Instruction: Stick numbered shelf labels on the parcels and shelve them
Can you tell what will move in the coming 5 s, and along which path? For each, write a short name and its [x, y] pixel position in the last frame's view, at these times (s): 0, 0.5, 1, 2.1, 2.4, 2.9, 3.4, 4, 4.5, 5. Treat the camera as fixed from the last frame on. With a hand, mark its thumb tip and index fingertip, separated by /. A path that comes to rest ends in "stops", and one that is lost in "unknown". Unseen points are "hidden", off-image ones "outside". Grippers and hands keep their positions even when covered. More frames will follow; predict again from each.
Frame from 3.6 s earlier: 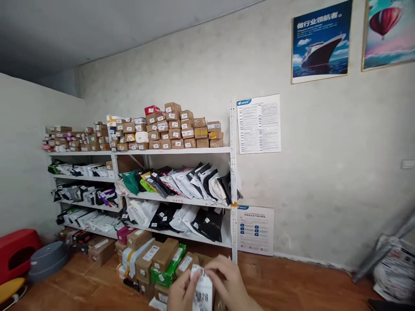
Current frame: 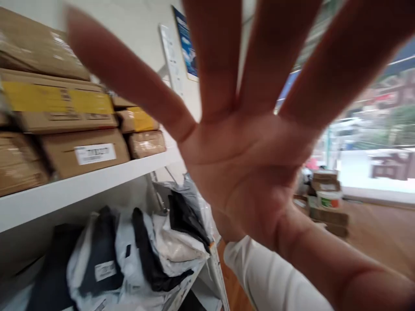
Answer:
long strip of numbered labels: [180, 294] [213, 284] [153, 282] [105, 267] [108, 263] [93, 277] [109, 235] [76, 254] [113, 253] [149, 231]
white label 7028: [163, 255] [194, 241] [131, 247] [72, 110] stops
white label 7029: [177, 273] [204, 262] [147, 260] [71, 199] [80, 187] [70, 198] [33, 48] [35, 45] [44, 47] [44, 47]
white label 7030: [185, 300] [216, 285] [150, 284] [48, 246] [72, 217] [55, 230] [70, 180] [25, 209] [87, 190] [123, 179]
white label 7031: hidden hidden hidden [77, 264] [89, 242] [70, 259] [86, 201] [49, 231] [96, 210] [132, 201]
white label 7032: hidden hidden hidden [105, 271] [106, 261] [92, 280] [105, 221] [76, 249] [109, 235] [143, 219]

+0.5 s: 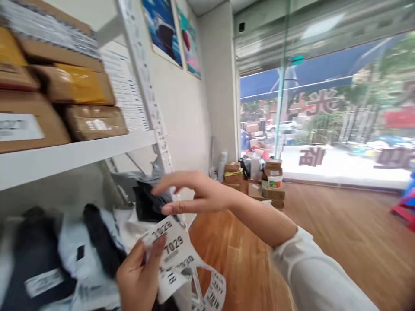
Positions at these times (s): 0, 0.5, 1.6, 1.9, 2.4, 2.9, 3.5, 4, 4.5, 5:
long strip of numbered labels: [180, 263] [107, 282] [14, 284] [22, 278] outside [25, 242] outside [34, 264] [98, 227] [112, 223]
white label 7028: [160, 229] [71, 253] outside stops
white label 7029: [172, 246] [98, 262] outside outside outside outside outside outside stops
white label 7030: [184, 263] [102, 285] hidden outside outside outside hidden outside [45, 164] [76, 160]
white label 7031: hidden hidden outside outside outside outside outside outside [68, 192] [89, 182]
white label 7032: hidden hidden [15, 290] [18, 276] outside [12, 226] outside [22, 242] [87, 214] [103, 202]
left hand: [162, 242]/[157, 241] [77, 265]/[87, 265] unknown
right hand: [167, 209]/[160, 202] [76, 246]/[75, 245] unknown

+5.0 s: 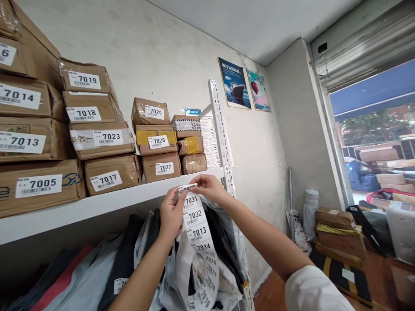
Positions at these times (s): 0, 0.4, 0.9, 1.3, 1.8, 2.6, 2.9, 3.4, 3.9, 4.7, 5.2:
long strip of numbered labels: [196, 233] [201, 236] [200, 237] [199, 233] [201, 227] [206, 207] [203, 204] [194, 204] [186, 212] [188, 237] [186, 246]
white label 7030: [188, 187] [188, 187] [195, 162] stops
white label 7031: [191, 201] [193, 201] [190, 193] [186, 190] [189, 184] [194, 143] stops
white label 7032: [194, 216] [197, 217] [194, 207] [188, 204] [193, 197] [191, 178] [186, 175] [186, 176] [180, 175] [189, 130] [187, 129]
white label 7014: hidden hidden [202, 238] [202, 232] [201, 224] [204, 199] [200, 196] hidden hidden [184, 213] [180, 224]
white label 7016: hidden hidden hidden hidden hidden hidden hidden hidden hidden [191, 251] [190, 260]
white label 7017: hidden hidden hidden hidden hidden hidden hidden hidden hidden [195, 264] [195, 272]
left hand: [187, 192]/[185, 187] [190, 190]/[188, 187] [191, 196]/[188, 201] [184, 195]/[188, 195] [190, 187]/[186, 198] [190, 190]/[194, 188] [184, 186]/[187, 181] [188, 181]/[187, 177] [176, 172]/[173, 183] [177, 207]/[178, 206] [174, 218]/[174, 219]
right hand: [188, 193]/[190, 186] [191, 185]/[192, 184] [199, 162]/[199, 156] [194, 173]/[191, 173] [193, 184]/[195, 181] [196, 145]/[200, 134] [196, 146]/[192, 141] [191, 175]/[188, 167] [180, 173]/[183, 173] [189, 129]/[191, 126] [181, 133]/[194, 117]

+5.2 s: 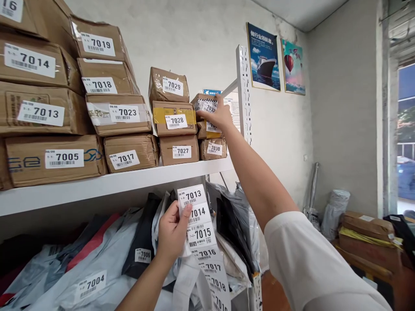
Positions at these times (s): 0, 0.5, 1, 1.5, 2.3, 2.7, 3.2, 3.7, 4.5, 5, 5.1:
long strip of numbered labels: [202, 238] [195, 257] outside [266, 304] outside outside [195, 296] [198, 276] [215, 250] [199, 272] [195, 275]
light grey mailer bag: hidden hidden [186, 243] [188, 230] [204, 225] [196, 220] [190, 223] [189, 217] [189, 228] [193, 216] [193, 216]
black mailer bag: hidden hidden [199, 238] [199, 238] [199, 238] [199, 238] [199, 238] [207, 234] [210, 212] [206, 231] [206, 231]
white label 7014: [197, 213] [189, 231] hidden hidden hidden hidden hidden hidden [213, 229] [204, 244] [201, 247]
white label 7016: [207, 254] [201, 276] hidden hidden hidden hidden hidden hidden [215, 252] [205, 271] [202, 276]
white label 7017: [212, 269] [208, 289] hidden hidden hidden hidden hidden hidden [217, 261] hidden hidden
left hand: [190, 206]/[191, 207] [179, 223]/[181, 231] [226, 298]/[228, 303] [200, 255]/[199, 249] [213, 242]/[212, 230] [202, 238]/[200, 236] [180, 257]/[178, 251] [187, 228]/[189, 229] [177, 239]/[181, 234] [193, 240]/[192, 244] [192, 246]/[189, 247]
right hand: [200, 112]/[216, 93] [211, 135]/[220, 117] [244, 270]/[241, 270] [267, 282]/[262, 282] [242, 302]/[239, 310] [225, 301]/[221, 310] [194, 262]/[188, 264] [194, 231]/[194, 228] [214, 218]/[213, 219] [197, 244]/[195, 253] [195, 245]/[195, 258]

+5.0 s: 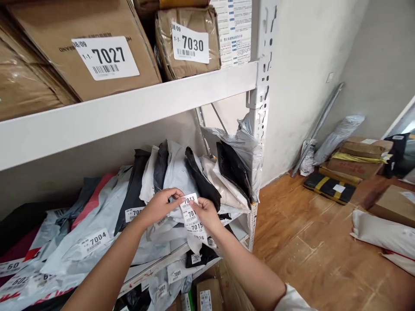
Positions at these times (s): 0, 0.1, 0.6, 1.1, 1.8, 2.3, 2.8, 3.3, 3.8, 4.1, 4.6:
long strip of numbered labels: [195, 226] [191, 228] [186, 240] [210, 281] [196, 244] [201, 242] [226, 245] [207, 234] [217, 234] [224, 234] [216, 221]
black mailer bag: [202, 181] [202, 181] [202, 181] [199, 192] [200, 187] [197, 186] [199, 187] [200, 176] stops
white label 7014: [201, 194] [198, 198] [185, 220] [197, 250] [196, 213] stops
white label 7016: [203, 220] [201, 225] [186, 252] [189, 247] [194, 240] [208, 231] [222, 222] [220, 210] [219, 199] [218, 194] [214, 189]
white label 7017: hidden hidden hidden hidden [199, 261] [205, 257] [227, 240] hidden hidden hidden hidden
left hand: [185, 198]/[185, 200] [184, 203]/[182, 203] [182, 203]/[179, 203] [191, 210]/[198, 217] [196, 206]/[193, 210] [193, 206]/[191, 206] [201, 197]/[203, 204] [202, 194]/[201, 193] [203, 195]/[203, 190] [211, 189]/[212, 194] [213, 187]/[212, 183]
right hand: [190, 202]/[189, 208] [188, 202]/[191, 211] [185, 228]/[185, 225] [206, 261]/[206, 257] [199, 216]/[195, 215] [201, 224]/[204, 231] [224, 208]/[220, 208] [206, 199]/[207, 206] unknown

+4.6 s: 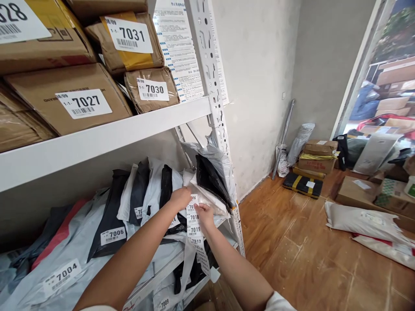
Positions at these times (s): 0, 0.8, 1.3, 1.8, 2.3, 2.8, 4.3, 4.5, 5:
long strip of numbered labels: [195, 229] [207, 229] [202, 219] [200, 217] [202, 235] [211, 226] [201, 209] stops
cream mailer bag: [206, 197] [189, 199] [187, 206] stops
white label 7017: hidden [197, 197] [201, 183] [205, 183] [208, 183] [212, 183] stops
left hand: [191, 197]/[190, 194] [199, 185]/[203, 176] [206, 178]/[201, 177] [200, 181]/[200, 179] [198, 183]/[197, 173] [191, 187]/[198, 190] [195, 183]/[201, 187] [199, 185]/[201, 187] [199, 185]/[200, 187]
right hand: [195, 202]/[196, 207] [202, 199]/[201, 197] [204, 184]/[203, 185] [201, 185]/[202, 190] [202, 204]/[202, 208] [208, 204]/[205, 205] [202, 190]/[200, 192] stops

